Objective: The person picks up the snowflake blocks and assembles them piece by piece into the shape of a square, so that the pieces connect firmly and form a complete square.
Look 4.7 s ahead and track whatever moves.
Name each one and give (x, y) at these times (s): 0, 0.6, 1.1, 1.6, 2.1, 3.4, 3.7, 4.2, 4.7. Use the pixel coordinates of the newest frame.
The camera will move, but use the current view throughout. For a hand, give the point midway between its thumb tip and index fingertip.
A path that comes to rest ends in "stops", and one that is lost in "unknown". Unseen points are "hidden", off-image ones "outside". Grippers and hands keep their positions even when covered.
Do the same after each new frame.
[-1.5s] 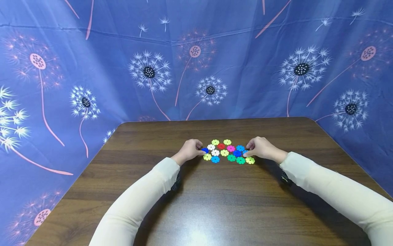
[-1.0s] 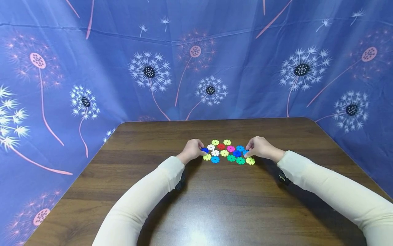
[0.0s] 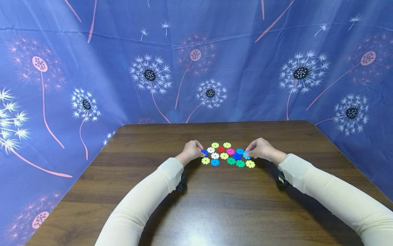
dark blue snowflake block: (205, 153) (203, 150) (205, 146) stops
light blue snowflake block: (247, 155) (244, 148) (237, 143) (231, 140) (225, 141) (212, 143) (210, 144) stops
left hand: (207, 154) (206, 152) (209, 148) (208, 146) (207, 145) (208, 143) (208, 143) (208, 145) (211, 147)
right hand: (251, 155) (249, 147) (243, 142) (237, 139) (230, 140) (217, 143) (216, 143) stops

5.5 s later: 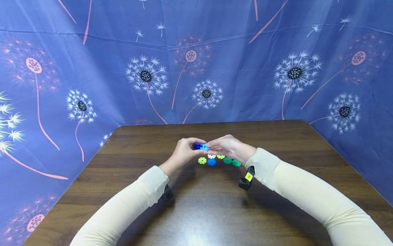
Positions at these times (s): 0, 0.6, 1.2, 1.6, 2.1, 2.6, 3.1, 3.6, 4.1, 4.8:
yellow snowflake block: (246, 163) (246, 163) (246, 163) (246, 163) (246, 163) (246, 163) (246, 162) (246, 160) (243, 150) (233, 141)
right hand: (210, 146) (219, 145) (231, 151) (237, 155) (244, 157) (249, 162) (249, 164) (250, 164) (246, 152) (237, 142)

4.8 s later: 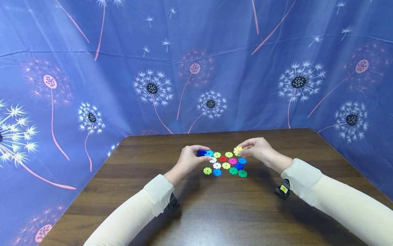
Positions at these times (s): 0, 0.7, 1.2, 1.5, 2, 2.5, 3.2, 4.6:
yellow snowflake block: (238, 151) (228, 152) (222, 154) (220, 155) (219, 156) (219, 157) stops
left hand: (214, 155) (217, 157) (217, 157) (217, 157) (220, 159) stops
right hand: (242, 152) (232, 154) (226, 155) (224, 156) (222, 158) (222, 159) (228, 158) (245, 174)

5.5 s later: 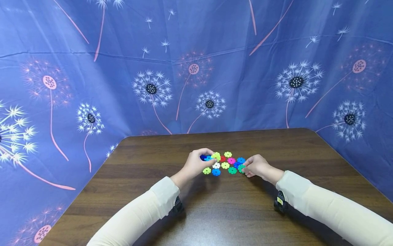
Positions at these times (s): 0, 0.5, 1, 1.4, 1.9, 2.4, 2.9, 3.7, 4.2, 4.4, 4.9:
dark blue snowflake block: (203, 158) (205, 158) (205, 158) (207, 158) (208, 158) (209, 160) (206, 163) (201, 168) (198, 167) (199, 168) hidden
green snowflake block: (242, 169) (240, 163) (235, 160) (231, 158) (228, 160) (226, 162) (224, 162) (219, 157) (217, 159) (218, 161) (220, 164)
left hand: (220, 160) (221, 160) (221, 160) (223, 160) (224, 161) (225, 164) (228, 164) (224, 160) (222, 162) (222, 163) (225, 166)
right hand: (247, 172) (244, 164) unknown

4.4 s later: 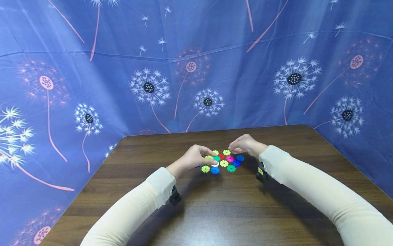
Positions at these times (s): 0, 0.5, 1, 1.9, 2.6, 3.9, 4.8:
right hand: (234, 148) (231, 149) (231, 151) (232, 151) (235, 149) (231, 159) (230, 160)

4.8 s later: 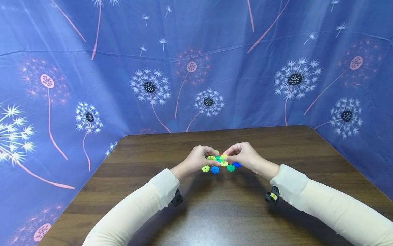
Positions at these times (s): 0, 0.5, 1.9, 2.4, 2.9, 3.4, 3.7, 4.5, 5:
yellow snowflake block: (223, 157) (221, 156) (212, 156) (211, 156) (210, 156) (211, 156) stops
light blue snowflake block: (239, 158) (239, 158) (239, 158) (239, 159) (240, 157) (233, 156) (228, 156) (221, 159) (221, 159)
right hand: (229, 160) (227, 157) (242, 154) (242, 159) (243, 157) (238, 156) (232, 155) (224, 157) (225, 158)

